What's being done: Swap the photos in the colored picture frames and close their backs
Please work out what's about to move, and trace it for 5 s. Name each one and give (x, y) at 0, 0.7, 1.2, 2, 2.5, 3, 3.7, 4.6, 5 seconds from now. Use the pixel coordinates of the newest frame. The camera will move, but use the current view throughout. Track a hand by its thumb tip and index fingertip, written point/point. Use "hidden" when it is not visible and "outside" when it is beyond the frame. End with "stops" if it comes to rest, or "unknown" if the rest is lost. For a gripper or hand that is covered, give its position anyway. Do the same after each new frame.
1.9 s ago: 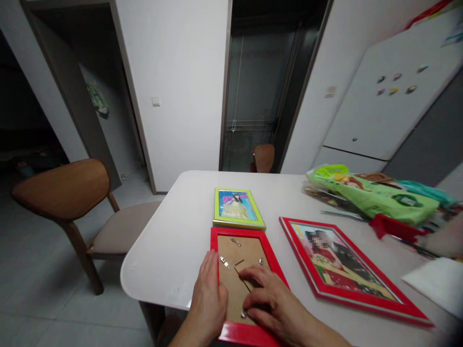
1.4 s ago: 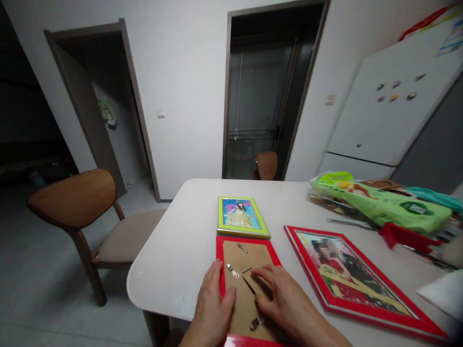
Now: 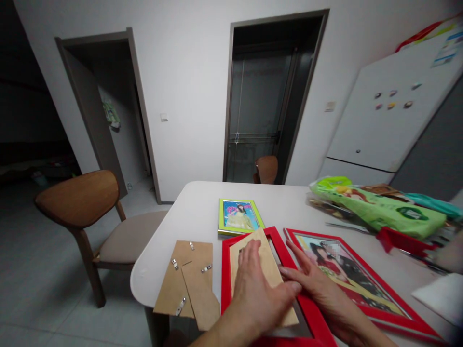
red frame's brown backing board: (188, 279) (188, 279) (188, 279) (188, 279) (188, 279) (188, 276) (233, 277) (265, 284) (264, 284)
purple wedding photo with cream paper back: (260, 275) (222, 279) (224, 278) (272, 283) (268, 286) (261, 287) (267, 263) hidden hidden
left hand: (283, 283)/(255, 242) (199, 274)/(192, 248) (214, 302)/(217, 264) (241, 288)/(231, 260) (250, 338)/(248, 294) (223, 328)/(224, 286) (219, 324)/(220, 284) outside/(256, 305) outside/(254, 311)
right hand: (282, 263)/(287, 243) (288, 275)/(285, 261) (257, 272)/(256, 257) (281, 265)/(270, 252) (278, 266)/(268, 262) (260, 273)/(257, 264) (259, 316)/(246, 274) (289, 279)/(279, 277) (268, 261)/(260, 257)

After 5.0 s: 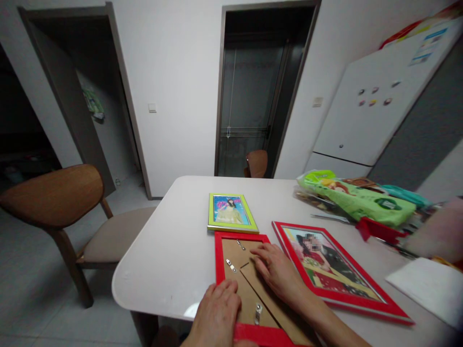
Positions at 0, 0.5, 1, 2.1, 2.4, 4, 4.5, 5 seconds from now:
red picture frame: (254, 287) (250, 286) (252, 287) (260, 287) (316, 266) (331, 263) stops
red frame's brown backing board: (252, 282) (248, 283) (249, 282) (262, 284) (317, 261) hidden hidden hidden
lime green picture frame: (231, 211) (231, 211) (231, 211) (231, 211) (231, 211) (226, 233) (254, 278) (241, 287)
green frame's brown backing board: hidden hidden hidden hidden hidden hidden (254, 275) (241, 282)
blue photo of woman in gown with cream paper back: (231, 210) (231, 210) (231, 210) (231, 210) (231, 210) (226, 231) hidden hidden
left hand: outside/(242, 308) outside/(243, 306) outside/(244, 314) outside/(260, 316) unknown
right hand: (257, 256)/(249, 252) (242, 239)/(242, 243) (230, 267)/(229, 279) (304, 282)/(291, 270) (295, 279)/(277, 273) (234, 268)/(230, 255) (284, 263)/(265, 252) (271, 287)/(262, 268)

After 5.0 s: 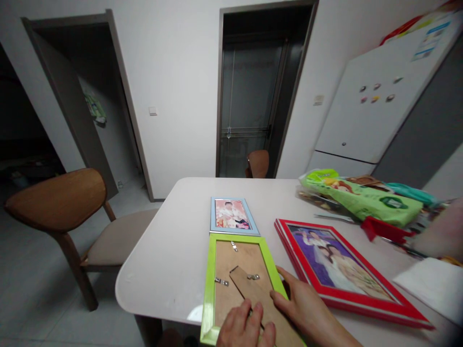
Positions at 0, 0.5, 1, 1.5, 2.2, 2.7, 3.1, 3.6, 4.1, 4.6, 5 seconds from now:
lime green picture frame: (245, 289) (243, 291) (243, 289) (243, 288) (243, 289) (244, 287) (244, 286) (251, 288) (249, 285) (254, 286) (256, 284)
green frame's brown backing board: (245, 284) (243, 284) (243, 284) (243, 284) (243, 284) (243, 284) (242, 284) (221, 274) (178, 279) (168, 282) (168, 282)
blue photo of woman in gown with cream paper back: hidden hidden hidden hidden hidden hidden hidden (253, 251) (253, 251) (248, 277) (205, 271)
right hand: (275, 289)/(265, 270) (273, 293)/(262, 283) (255, 277)/(247, 273) (246, 265)/(242, 261) (228, 258)/(227, 260) (234, 248)/(230, 247) (255, 298)/(245, 279) (238, 281)/(231, 264) (274, 276)/(271, 254) (268, 263)/(270, 237) (277, 263)/(274, 242)

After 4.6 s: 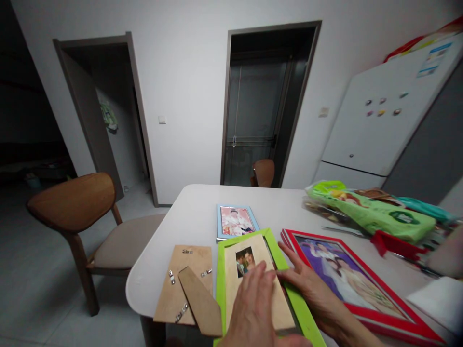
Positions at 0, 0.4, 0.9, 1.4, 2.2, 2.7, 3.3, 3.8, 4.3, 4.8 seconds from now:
green frame's brown backing board: (188, 283) (188, 283) (188, 283) (188, 283) (188, 283) (188, 283) (186, 280) (194, 275) (255, 285) (255, 282)
blue photo of woman in gown with cream paper back: (256, 282) (215, 274) (216, 285) (218, 285) (266, 289) (263, 288) (255, 290) (258, 291) hidden hidden
left hand: (290, 333)/(270, 272) (201, 278)/(200, 253) (186, 298)/(192, 276) (214, 326)/(218, 289) (236, 302)/(230, 272) (244, 337)/(245, 296) (206, 336)/(210, 290) (186, 315)/(186, 280) (256, 346)/(249, 296) outside/(251, 305)
right hand: (276, 269)/(277, 244) (284, 272)/(281, 251) (283, 279)/(276, 265) (234, 277)/(229, 266) unknown

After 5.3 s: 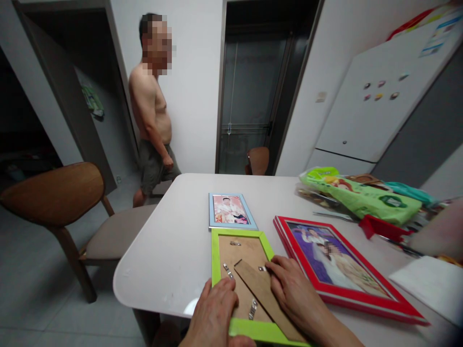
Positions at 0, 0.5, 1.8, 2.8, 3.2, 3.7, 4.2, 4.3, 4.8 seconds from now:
lime green picture frame: (247, 283) (248, 281) (243, 284) (256, 262) (215, 247) (251, 253) (346, 256) (344, 258) (340, 259)
green frame's brown backing board: (246, 278) (246, 274) (239, 282) (264, 260) hidden hidden hidden hidden hidden
blue photo of woman in gown with cream paper back: hidden hidden hidden hidden hidden (252, 249) (344, 251) (341, 253) (338, 256)
left hand: outside/(240, 303) outside/(238, 317) (231, 318)/(234, 320) (246, 308)/(245, 285) (233, 289)/(216, 256) (259, 282)/(246, 260) (333, 288)/(323, 282) (325, 287)/(318, 282) (248, 236)/(243, 220)
right hand: (273, 277)/(262, 269) (263, 327)/(245, 316) (233, 240)/(235, 246) (248, 276)/(236, 265) (230, 291)/(221, 264) (287, 260)/(284, 239) (381, 255)/(367, 236) (377, 257)/(363, 238) (318, 248)/(305, 232)

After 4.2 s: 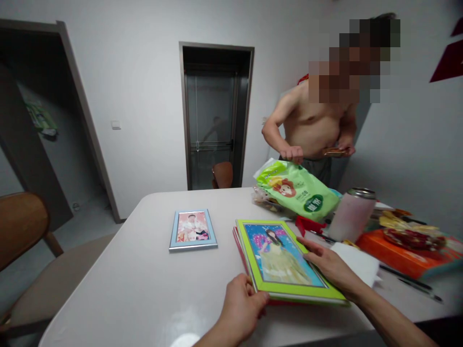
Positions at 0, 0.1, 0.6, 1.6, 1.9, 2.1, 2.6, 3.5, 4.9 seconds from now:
light blue picture frame: (193, 229) (193, 229) (192, 229) (165, 281) (181, 292) (183, 297) (189, 298) stops
blue frame's brown backing board: hidden hidden hidden (171, 279) (183, 288) (185, 291) stops
left hand: (267, 293)/(261, 289) (265, 293)/(260, 289) (205, 255)/(202, 239) (163, 291)/(151, 268) (152, 331)/(144, 301) outside/(146, 313) (160, 310)/(157, 280) (157, 312)/(157, 280) (161, 308)/(159, 279)
right hand: (302, 253)/(295, 237) (302, 254)/(294, 239) (256, 257)/(248, 243) (213, 301)/(212, 277) (211, 308)/(208, 287) (214, 311)/(210, 291) (209, 276)/(204, 273) (181, 296)/(172, 294) (198, 307)/(191, 287)

